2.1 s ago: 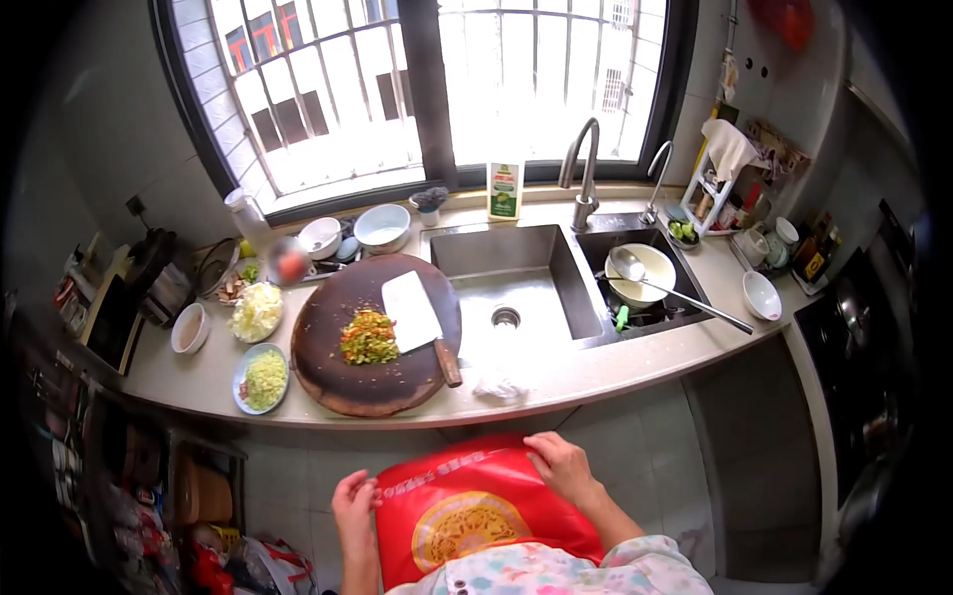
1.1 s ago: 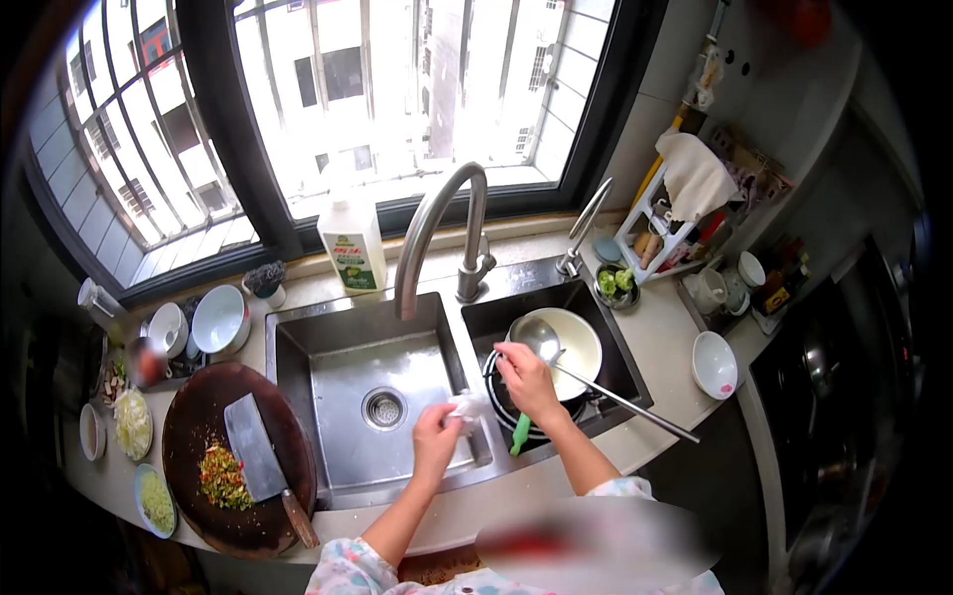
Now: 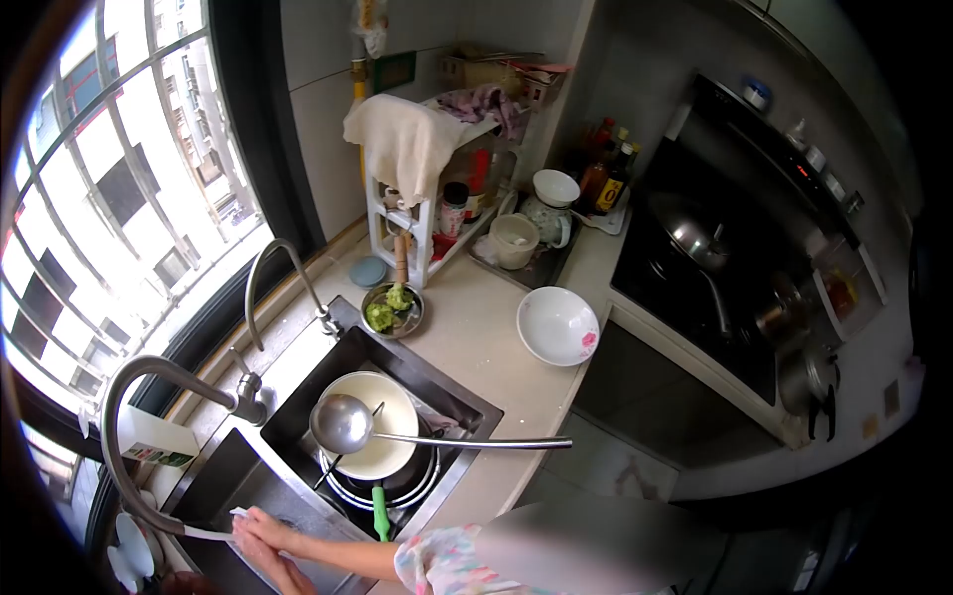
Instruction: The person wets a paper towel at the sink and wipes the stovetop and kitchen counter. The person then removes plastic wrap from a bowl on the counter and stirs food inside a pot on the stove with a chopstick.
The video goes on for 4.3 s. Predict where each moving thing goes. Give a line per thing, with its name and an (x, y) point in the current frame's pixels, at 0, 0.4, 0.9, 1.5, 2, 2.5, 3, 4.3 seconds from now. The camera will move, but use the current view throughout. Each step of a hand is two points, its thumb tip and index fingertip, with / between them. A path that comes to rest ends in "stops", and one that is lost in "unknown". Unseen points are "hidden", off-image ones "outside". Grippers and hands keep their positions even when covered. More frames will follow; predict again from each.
white paper towel: (241, 515) (282, 542) hidden hidden (319, 525) (257, 446) (281, 373) (765, 387)
left hand: (238, 520)/(239, 513) (257, 531)/(268, 517) (310, 538)/(303, 549) (316, 542)/(315, 541) (339, 526)/(310, 519) (272, 449)/(251, 448) (293, 387)/(289, 365) (765, 381)/(767, 377)
right hand: (236, 515)/(238, 519) (253, 529)/(238, 516) (259, 515)/(266, 520) (272, 521)/(283, 529) (242, 388)/(246, 364) (239, 380)/(229, 364) (347, 404)/(344, 395) (764, 392)/(764, 389)

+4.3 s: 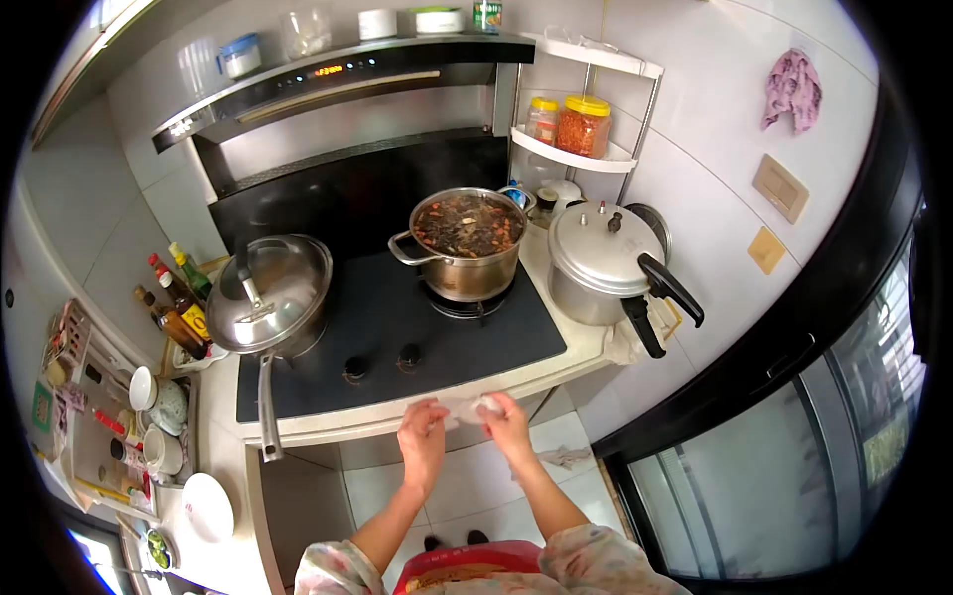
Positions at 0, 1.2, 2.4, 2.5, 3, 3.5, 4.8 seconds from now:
white paper towel: (465, 411) (557, 360) (403, 396) (451, 385) (393, 367) (369, 297) (387, 405)
left hand: (440, 421)/(441, 412) (548, 391)/(552, 373) (401, 427)/(401, 410) (427, 406)/(431, 395) (388, 387)/(389, 369) (373, 304)/(363, 291) (395, 423)/(381, 407)
right hand: (479, 408)/(481, 397) (567, 374)/(562, 368) (450, 413)/(443, 408) (492, 387)/(484, 380) (444, 354)/(435, 345) (382, 320)/(382, 306) (411, 425)/(400, 417)

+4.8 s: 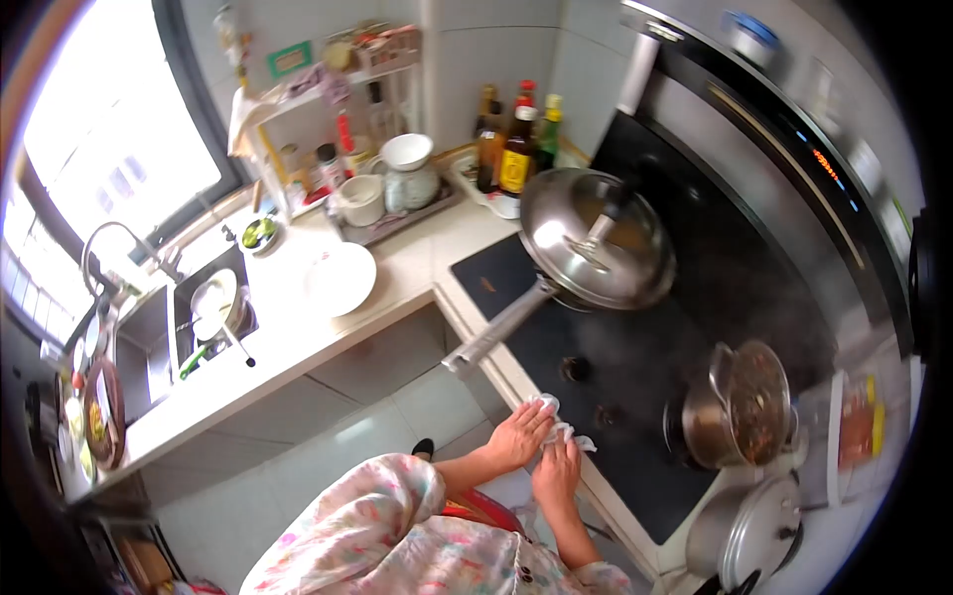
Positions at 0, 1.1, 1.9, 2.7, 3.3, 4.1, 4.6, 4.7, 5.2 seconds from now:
white paper towel: (558, 424) (296, 344) (144, 428) (151, 364) (150, 325) (154, 338) (154, 365) stops
left hand: (543, 440)/(553, 419) (292, 366)/(287, 351) (145, 438)/(140, 427) (150, 367)/(151, 365) (145, 329)/(147, 327) (149, 337)/(151, 334) (150, 352)/(158, 348) (156, 365)/(162, 357) (161, 356)/(161, 351)
right hand: (547, 457)/(551, 442) (299, 376)/(292, 351) (163, 459)/(147, 433) (171, 242)/(174, 238) (153, 322)/(150, 331) (156, 340)/(155, 337) (145, 351)/(150, 348) (148, 357)/(150, 354) (156, 348)/(159, 354)

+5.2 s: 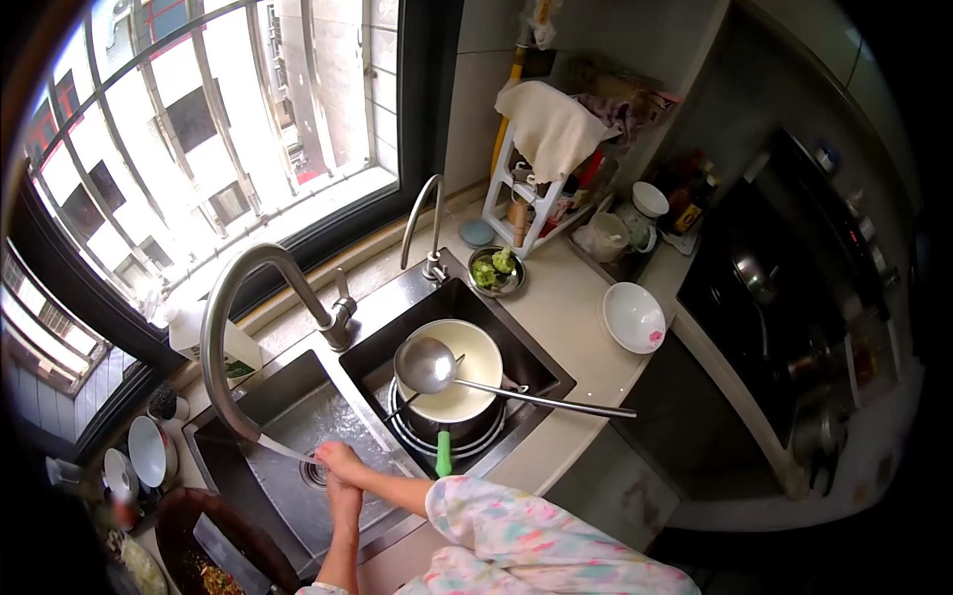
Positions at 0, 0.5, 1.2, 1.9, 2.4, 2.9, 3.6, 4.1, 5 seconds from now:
white paper towel: (335, 480) (328, 479) (341, 396) (360, 313) (343, 389) (311, 474) (336, 477) (330, 465) (324, 463)
left hand: (353, 465)/(344, 456) (349, 485)/(334, 460) (361, 466)/(347, 453) (329, 441)/(330, 440) (331, 455)/(333, 451) (304, 468)/(316, 461) (316, 458)/(325, 467) (306, 452)/(311, 454) (312, 452)/(315, 446)
right hand: (314, 451)/(315, 455) (318, 467)/(305, 460) (323, 458)/(324, 458) (360, 331)/(355, 326) (349, 411)/(341, 404) (303, 465)/(303, 461) (323, 455)/(326, 466) (317, 455)/(321, 467) (315, 461)/(302, 433)

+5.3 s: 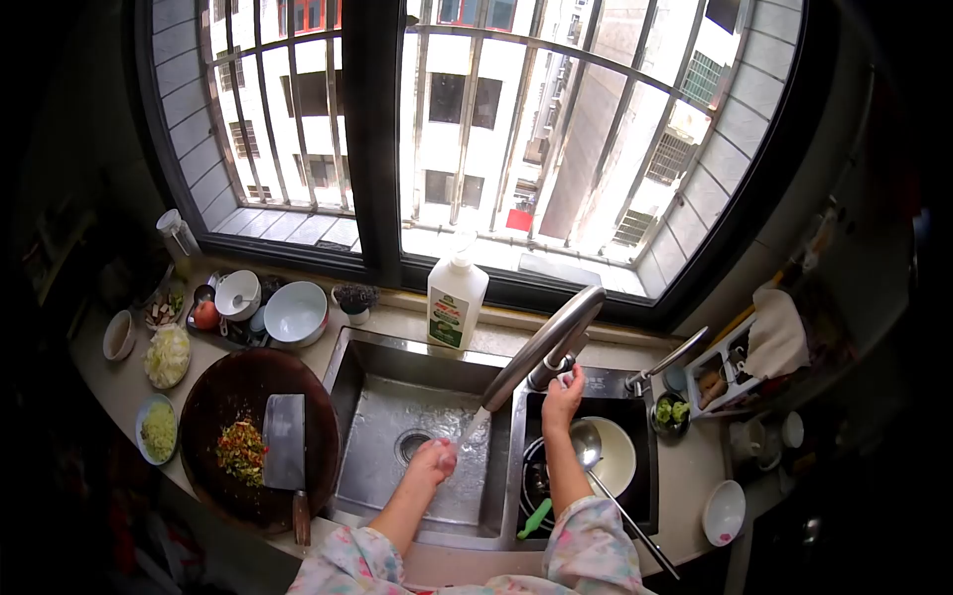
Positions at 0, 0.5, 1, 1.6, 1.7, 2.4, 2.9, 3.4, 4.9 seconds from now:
white paper towel: (445, 449) (440, 453) (430, 429) (510, 123) (506, 170) (444, 256) (451, 421) (464, 449) hidden
white dish soap bottle with green label: (454, 302) (454, 302) (453, 297) (507, 311) stops
steel faucet lever: (570, 370) (569, 354) hidden hidden hidden hidden hidden (552, 385) hidden
left hand: (450, 446)/(443, 442) (432, 427)/(438, 439) (426, 406)/(425, 405) (492, 138)/(506, 108) (484, 181)/(508, 159) (432, 258)/(441, 242) (451, 417)/(453, 410) (457, 425)/(461, 434) (440, 478)/(437, 464)
right hand: (554, 383)/(571, 366) (536, 364)/(567, 350) (452, 316)/(485, 276) (503, 351)/(535, 318) (500, 359)/(519, 330) (456, 248)/(452, 230) (459, 414)/(454, 406) (535, 395)/(543, 384) (451, 467)/(437, 471)

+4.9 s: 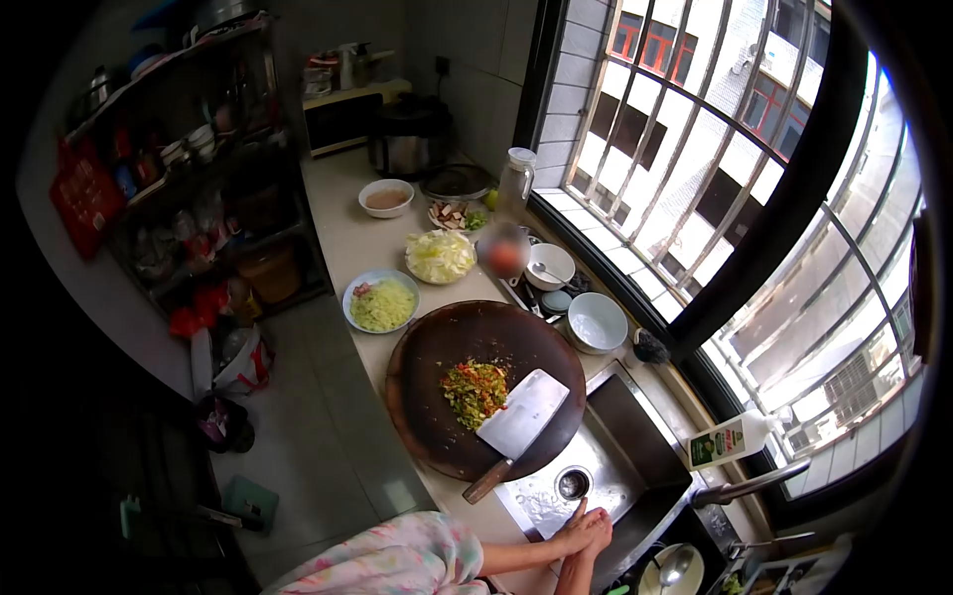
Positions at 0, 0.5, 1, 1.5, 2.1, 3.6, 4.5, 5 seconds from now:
white paper towel: hidden hidden (537, 526) (338, 390) (329, 246) (381, 144) (342, 166) hidden
left hand: (601, 521)/(600, 508) (576, 520)/(571, 517) (522, 530)/(530, 517) (330, 385)/(332, 379) (316, 245)/(319, 240) (372, 151)/(380, 145) (341, 173)/(348, 166) (379, 155)/(387, 148)
right hand: (608, 518)/(592, 513) (598, 520)/(584, 527) (527, 530)/(546, 511) (344, 389)/(355, 378) (337, 255)/(345, 244) (368, 151)/(380, 148) (331, 175)/(341, 166) (361, 156)/(376, 147)

